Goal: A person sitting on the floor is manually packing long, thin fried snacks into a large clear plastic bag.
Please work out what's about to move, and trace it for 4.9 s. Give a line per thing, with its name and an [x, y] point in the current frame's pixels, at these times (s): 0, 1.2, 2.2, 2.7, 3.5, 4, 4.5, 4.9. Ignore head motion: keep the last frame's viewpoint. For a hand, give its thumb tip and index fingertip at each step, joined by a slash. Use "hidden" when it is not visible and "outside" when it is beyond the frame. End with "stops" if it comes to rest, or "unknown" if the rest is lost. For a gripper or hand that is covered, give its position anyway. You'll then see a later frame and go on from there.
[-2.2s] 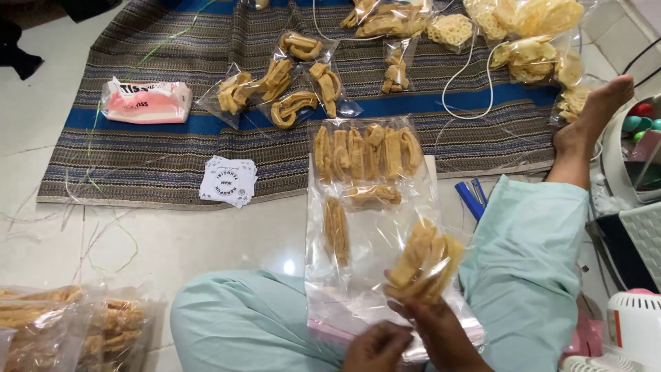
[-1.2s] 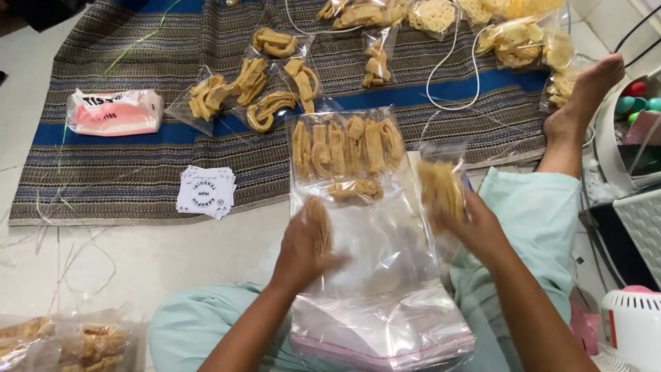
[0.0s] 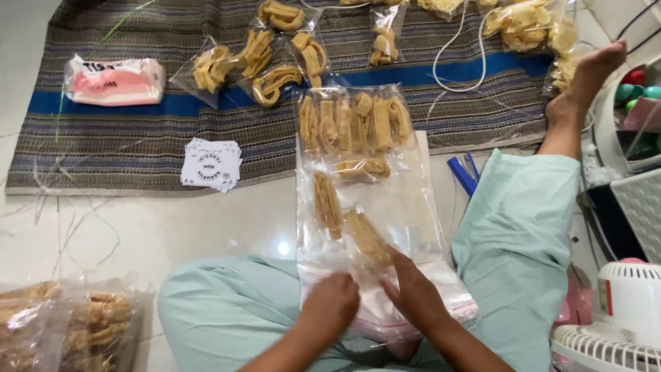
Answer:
large clear plastic bag: [367, 207] [365, 201] [362, 213] [359, 208] [364, 211] [361, 213] [354, 214] [359, 213]
small packet of fried snack sticks: [368, 239] [325, 175] [335, 167] [318, 178] stops
small packet of fried snack sticks: [362, 168] [362, 168] [369, 161] [357, 162] [347, 174] [339, 183] [341, 188] [340, 173]
left hand: [351, 292]/[349, 284] [382, 307]/[352, 264] [394, 297]/[359, 264] [396, 313]/[363, 272] [399, 313]/[364, 271] [398, 310]/[361, 270] [393, 308]/[358, 270] [394, 305]/[358, 263]
right hand: [383, 285]/[391, 249] [329, 213]/[325, 184] [352, 183]/[360, 182] [357, 171]/[344, 148] [323, 180]/[306, 168] [344, 188]/[343, 186] [354, 178]/[363, 160] [348, 184]/[351, 168]

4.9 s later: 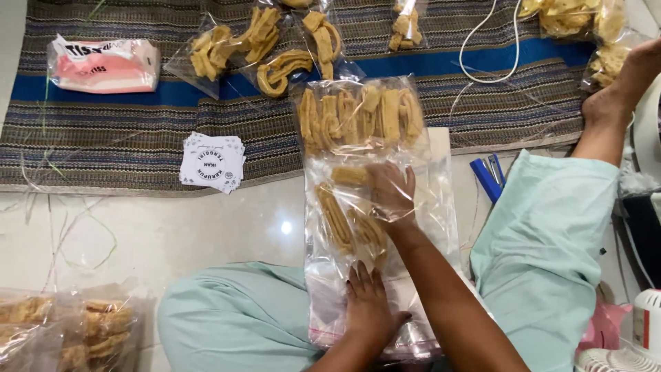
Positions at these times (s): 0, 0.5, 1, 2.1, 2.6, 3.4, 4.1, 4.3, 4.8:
large clear plastic bag: [372, 212] [375, 212] [375, 199] [382, 207] [370, 208] stops
small packet of fried snack sticks: [368, 231] [368, 231] [368, 231] [350, 208] [339, 205] [336, 197] [343, 208] [339, 213] [332, 197]
small packet of fried snack sticks: [335, 217] [335, 217] [335, 217] [335, 217] [335, 217] [311, 193] [313, 201] stops
small packet of fried snack sticks: [356, 176] [360, 174] [360, 149] [368, 164] stops
left hand: [408, 313]/[371, 267] [409, 313]/[371, 269] [410, 316]/[372, 270] [411, 311]/[378, 273] [336, 288]/[351, 283] [347, 203]/[316, 166] [337, 195]/[290, 164] [343, 202]/[300, 166] [344, 205]/[299, 166]
right hand: [363, 185]/[368, 168] [381, 194]/[376, 189] [358, 176]/[363, 162] [336, 245]/[337, 215] [339, 248]/[350, 202] [356, 250]/[347, 205] [354, 213]/[370, 200] [344, 206]/[340, 202] [346, 191]/[345, 171]

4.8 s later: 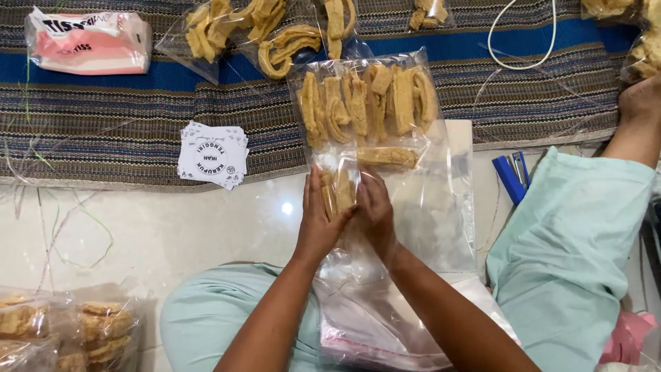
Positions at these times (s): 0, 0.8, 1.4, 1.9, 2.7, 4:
large clear plastic bag: [382, 207] [382, 201] [377, 202] [381, 197] [378, 188] [393, 219]
small packet of fried snack sticks: [346, 194] [348, 188] [352, 204] [363, 209] stops
small packet of fried snack sticks: [327, 196] [325, 187] [325, 190] [337, 198] [340, 207] [340, 207]
small packet of curved fried snacks: [287, 50] [287, 50] [287, 50] [287, 50] [287, 37] [478, 310]
left hand: [358, 203]/[314, 162] [345, 197]/[309, 165] [344, 199]/[310, 169] [326, 192]/[302, 169] [303, 179]/[304, 169] [385, 258]/[409, 232]
right hand: [360, 189]/[359, 168] [354, 215]/[352, 193] [388, 198]/[405, 163] [428, 286]/[403, 285] [285, 69]/[291, 61] [495, 328]/[468, 309]

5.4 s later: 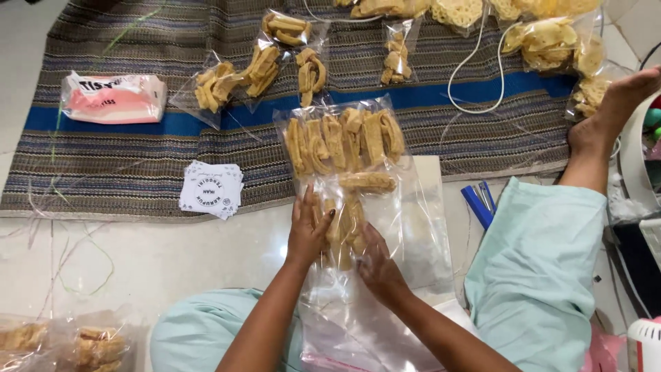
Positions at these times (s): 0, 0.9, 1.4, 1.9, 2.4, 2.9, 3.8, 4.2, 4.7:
large clear plastic bag: [356, 227] [358, 212] [358, 212] [358, 212] [358, 212] [358, 212] [364, 233] [359, 227] [354, 223]
small packet of fried snack strips: [262, 68] [262, 68] [254, 33] [222, 187] [241, 194] [237, 205] stops
small packet of fried snack strips: [216, 85] [216, 85] [216, 85] [216, 85] [211, 61] [370, 196] [429, 305] [386, 232] [385, 226]
left hand: [333, 211]/[310, 182] [266, 201]/[262, 183] [246, 188]/[252, 175] [202, 191]/[213, 182] [252, 188]/[207, 187] [285, 193]/[274, 170] [386, 255]/[387, 236] [393, 271]/[401, 249] [379, 301]/[383, 292]
right hand: [364, 262]/[361, 233] [262, 117]/[235, 89] [262, 50]/[268, 47] [250, 160]/[248, 154] [206, 112]/[193, 91] [418, 236]/[435, 208] [457, 343]/[455, 330] [403, 299]/[391, 278] [399, 302]/[387, 275]

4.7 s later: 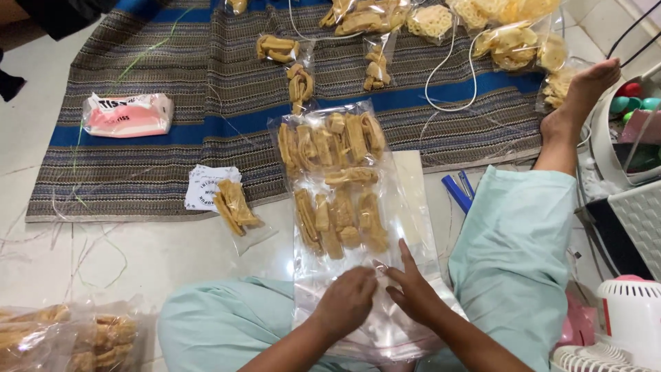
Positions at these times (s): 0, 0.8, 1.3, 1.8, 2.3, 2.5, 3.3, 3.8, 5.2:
small packet of looped fried snacks: [299, 86] [299, 86] [299, 86] [299, 86] [299, 86] [299, 86] [295, 85] [304, 168] [416, 299]
left hand: [370, 291]/[372, 283] [381, 299]/[367, 271] [398, 319]/[375, 271] [400, 319]/[378, 273] [392, 319]/[385, 301] [320, 274]/[336, 292] [239, 205]/[257, 191] [306, 218]/[263, 174] [371, 294]/[372, 258]
right hand: [392, 295]/[378, 270] [381, 250]/[389, 232] [366, 240]/[374, 210] [358, 249]/[386, 217] [400, 293]/[391, 273] [429, 207]/[416, 206] [301, 95]/[307, 94] [370, 175]/[342, 162] [442, 330]/[417, 295]

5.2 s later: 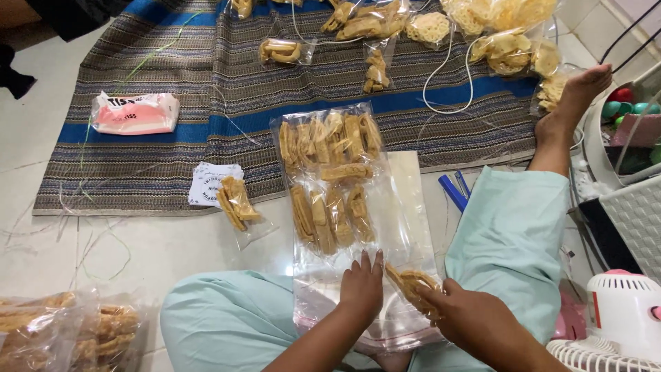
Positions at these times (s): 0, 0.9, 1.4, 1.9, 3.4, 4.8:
small packet of fried snack strips: [238, 203] [238, 203] [238, 203] [238, 203] [334, 283] [443, 303]
small packet of looped fried snacks: [415, 290] [412, 299] [398, 246] [386, 226] [380, 209] [380, 209]
left hand: [371, 287]/[373, 252] [375, 275]/[378, 252] [378, 266]/[375, 265] [376, 243]/[381, 245] [288, 295]/[323, 277] [382, 283]/[394, 253]
right hand: [441, 321]/[417, 287] [423, 319]/[417, 301] [409, 279]/[404, 243] [392, 276]/[391, 241] [385, 296]/[376, 252] [452, 337]/[445, 289]

